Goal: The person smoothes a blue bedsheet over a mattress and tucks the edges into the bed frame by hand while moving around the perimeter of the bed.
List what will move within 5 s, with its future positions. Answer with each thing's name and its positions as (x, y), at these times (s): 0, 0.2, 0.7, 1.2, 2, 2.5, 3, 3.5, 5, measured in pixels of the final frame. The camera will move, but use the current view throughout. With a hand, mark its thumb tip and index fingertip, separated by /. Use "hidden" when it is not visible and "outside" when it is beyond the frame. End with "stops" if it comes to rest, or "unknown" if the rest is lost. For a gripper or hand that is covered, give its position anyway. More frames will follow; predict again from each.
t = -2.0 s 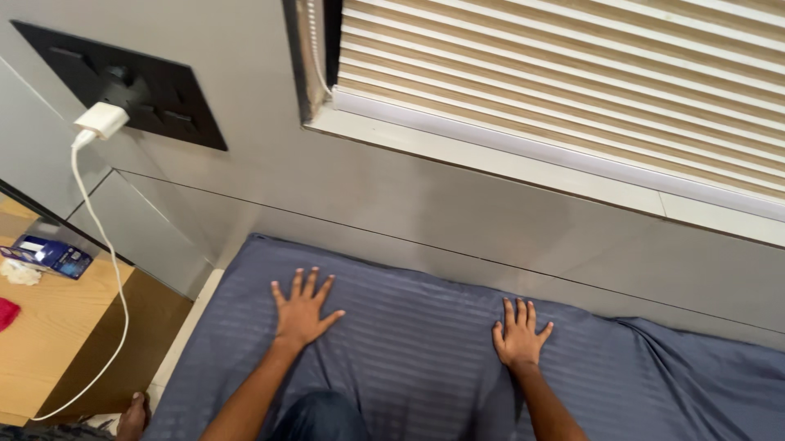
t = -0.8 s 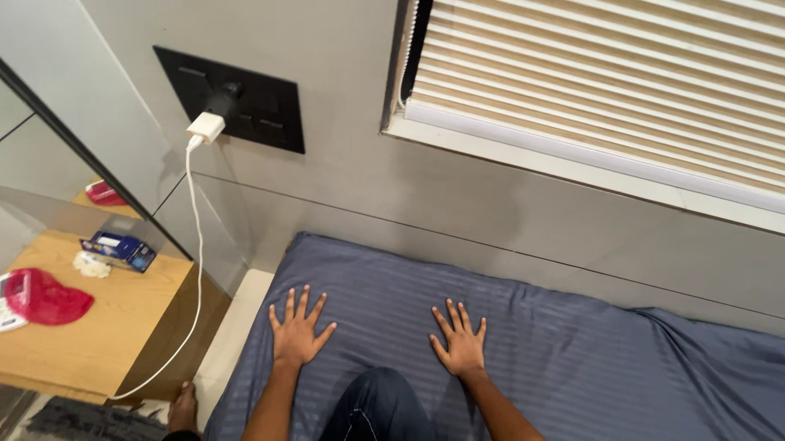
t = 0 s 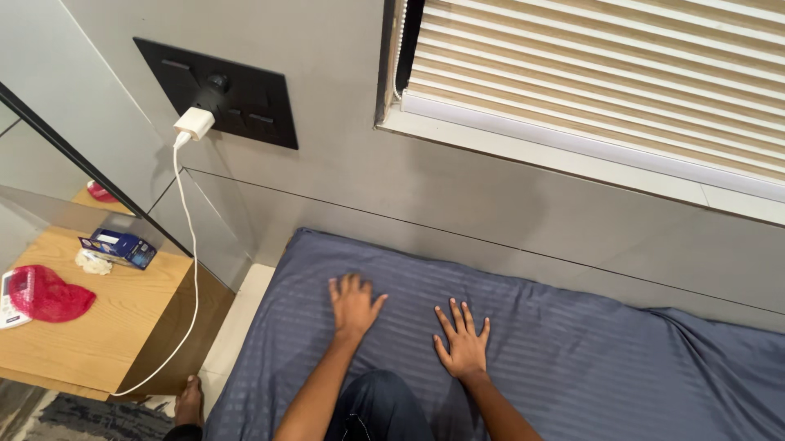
blue striped bedsheet: (491, 353) (491, 352) (493, 352) (505, 355) (577, 405) outside (713, 429) (722, 427) (724, 425)
left hand: (385, 298)/(374, 280) (408, 298)/(407, 288) (392, 283)/(394, 283) (416, 316)/(416, 286) (456, 308)/(445, 275) (642, 401)/(634, 354) (655, 396)/(646, 352) (671, 371)/(667, 333) (672, 370)/(668, 338)
right hand: (435, 336)/(438, 307) (437, 336)/(439, 307) (437, 336)/(439, 308) (439, 336)/(446, 303) (603, 401)/(634, 381) (638, 401)/(653, 377) (722, 340)/(728, 337) (716, 353)/(721, 344) (770, 359)/(776, 362)

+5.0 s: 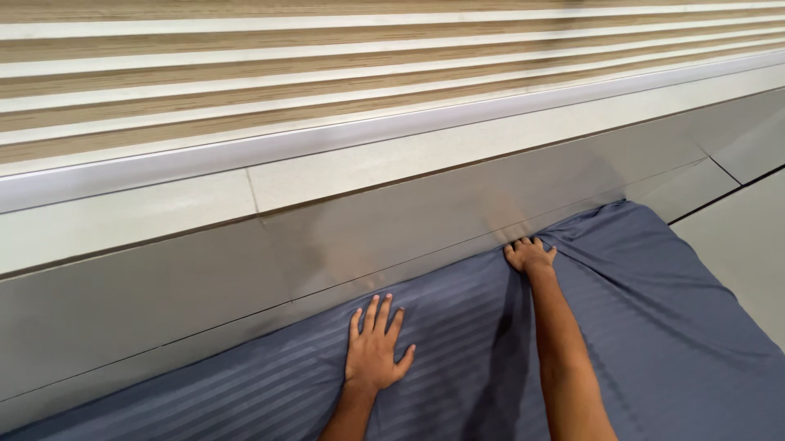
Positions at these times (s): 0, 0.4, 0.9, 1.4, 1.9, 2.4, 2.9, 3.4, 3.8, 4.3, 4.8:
blue striped bedsheet: (485, 349) (477, 350) (504, 350) (562, 334) (558, 319) (547, 309) (543, 302) (540, 305) (539, 302) (544, 306) (495, 331)
left hand: (411, 344)/(398, 307) (411, 342)/(398, 304) (405, 337)/(394, 295) (508, 300)/(510, 262) (511, 294)/(511, 256) (511, 292)/(511, 256) (513, 293)/(513, 258) (513, 294)/(513, 258) (514, 293)/(515, 257) (513, 293)/(514, 255) (474, 320)/(474, 275)
right hand: (506, 245)/(514, 240) (485, 254)/(492, 247) (509, 283)/(528, 259) (513, 282)/(531, 260) (549, 230)/(556, 218) (553, 222)/(556, 220) (567, 218)/(576, 216) (560, 221)/(562, 222) (545, 231)/(545, 231) (533, 265)/(549, 242) (531, 256)/(546, 232)

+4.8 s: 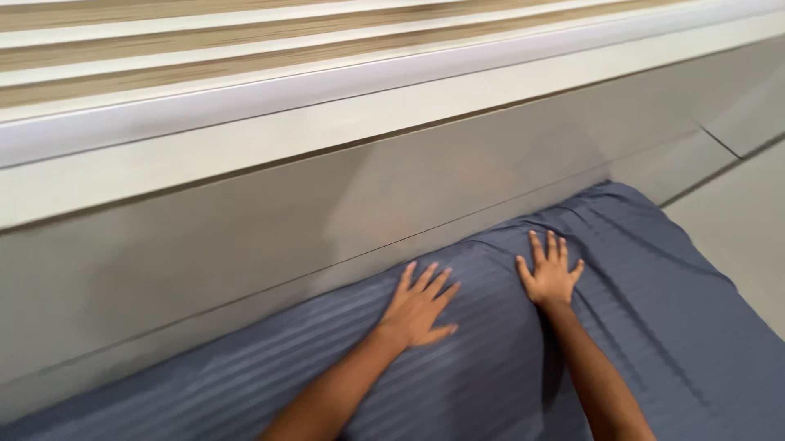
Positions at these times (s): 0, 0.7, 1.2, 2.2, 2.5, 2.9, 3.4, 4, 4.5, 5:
blue striped bedsheet: (478, 343) (397, 387) outside outside outside outside outside outside outside outside
left hand: (452, 333)/(452, 284) (345, 398)/(345, 345) outside/(239, 411) outside outside outside outside outside outside outside
right hand: (518, 259)/(533, 232) (438, 346)/(468, 315) (380, 428)/(403, 385) outside outside outside outside outside outside outside

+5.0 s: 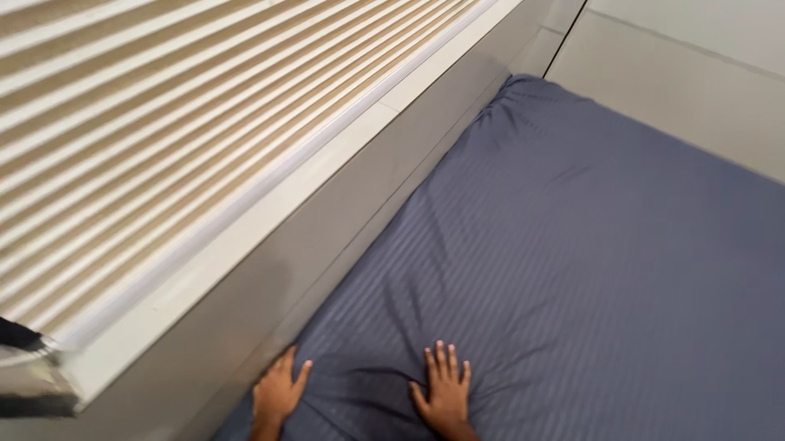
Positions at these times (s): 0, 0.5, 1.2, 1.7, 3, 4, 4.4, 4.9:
blue striped bedsheet: (540, 279) (527, 257) (501, 304) (487, 338) (588, 424) (653, 431) (676, 438) (648, 413)
left hand: (307, 364)/(289, 345) (301, 363)/(282, 345) (309, 364)/(289, 346) outside outside outside outside outside
right hand: (410, 382)/(429, 347) (409, 367)/(417, 332) (408, 396)/(423, 348) outside outside outside outside outside

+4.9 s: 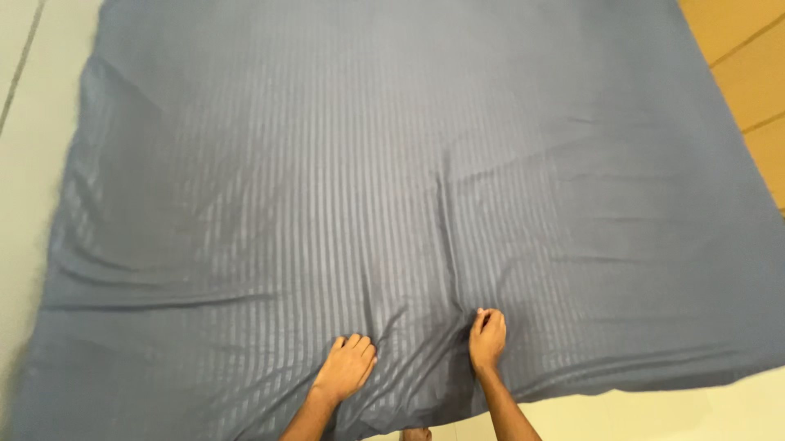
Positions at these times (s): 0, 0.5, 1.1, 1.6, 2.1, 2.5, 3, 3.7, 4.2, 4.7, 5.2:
blue striped bedsheet: (392, 196) (388, 185) (409, 194) (435, 214) (452, 257) (470, 256) (467, 242) (457, 235) stops
left hand: (375, 363)/(368, 355) (379, 358)/(375, 346) (378, 374)/(378, 334) (389, 364)/(390, 327) (390, 343)/(382, 326) (412, 381)/(394, 370) (413, 433)/(426, 423) (439, 428)/(439, 401) (439, 423)/(439, 401) (427, 414)/(434, 399) (430, 407)/(433, 389)
right hand: (476, 309)/(481, 314) (482, 324)/(486, 326) (478, 358)/(492, 356) (514, 349)/(517, 350) (511, 376)/(518, 377) (470, 425)/(477, 414) outside (445, 414)/(483, 399) (438, 434)/(469, 410) (434, 437)/(458, 411) (424, 421)/(451, 394)

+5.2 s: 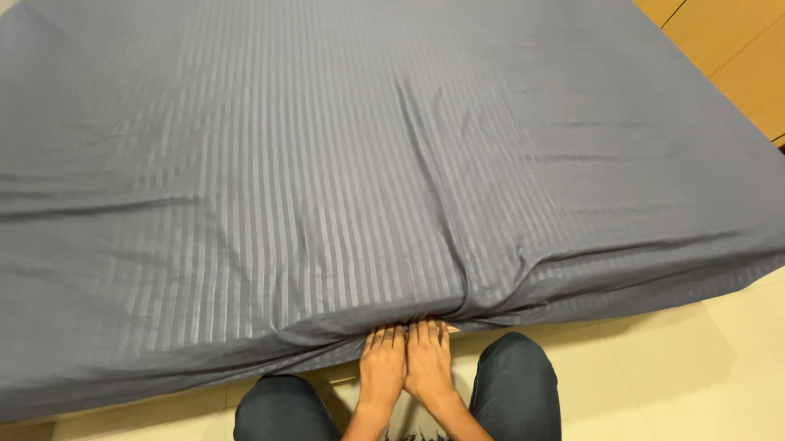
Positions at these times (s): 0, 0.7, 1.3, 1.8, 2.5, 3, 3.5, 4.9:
blue striped bedsheet: (368, 169) (370, 169) (371, 169) (357, 168) (349, 177) (339, 183) (338, 192) (312, 202)
left hand: (399, 344)/(397, 326) (396, 349)/(392, 329) (423, 371)/(417, 345) (417, 372)/(412, 343) (354, 379)/(345, 348) (328, 397)/(320, 367) (314, 387)/(312, 362) (218, 429)/(203, 416)
right hand: (398, 358)/(415, 323) (399, 365)/(402, 326) (434, 363)/(459, 332) (435, 348)/(457, 330) (358, 390)/(361, 348) (340, 412)/(341, 362) (326, 407)/(323, 362) outside/(254, 403)

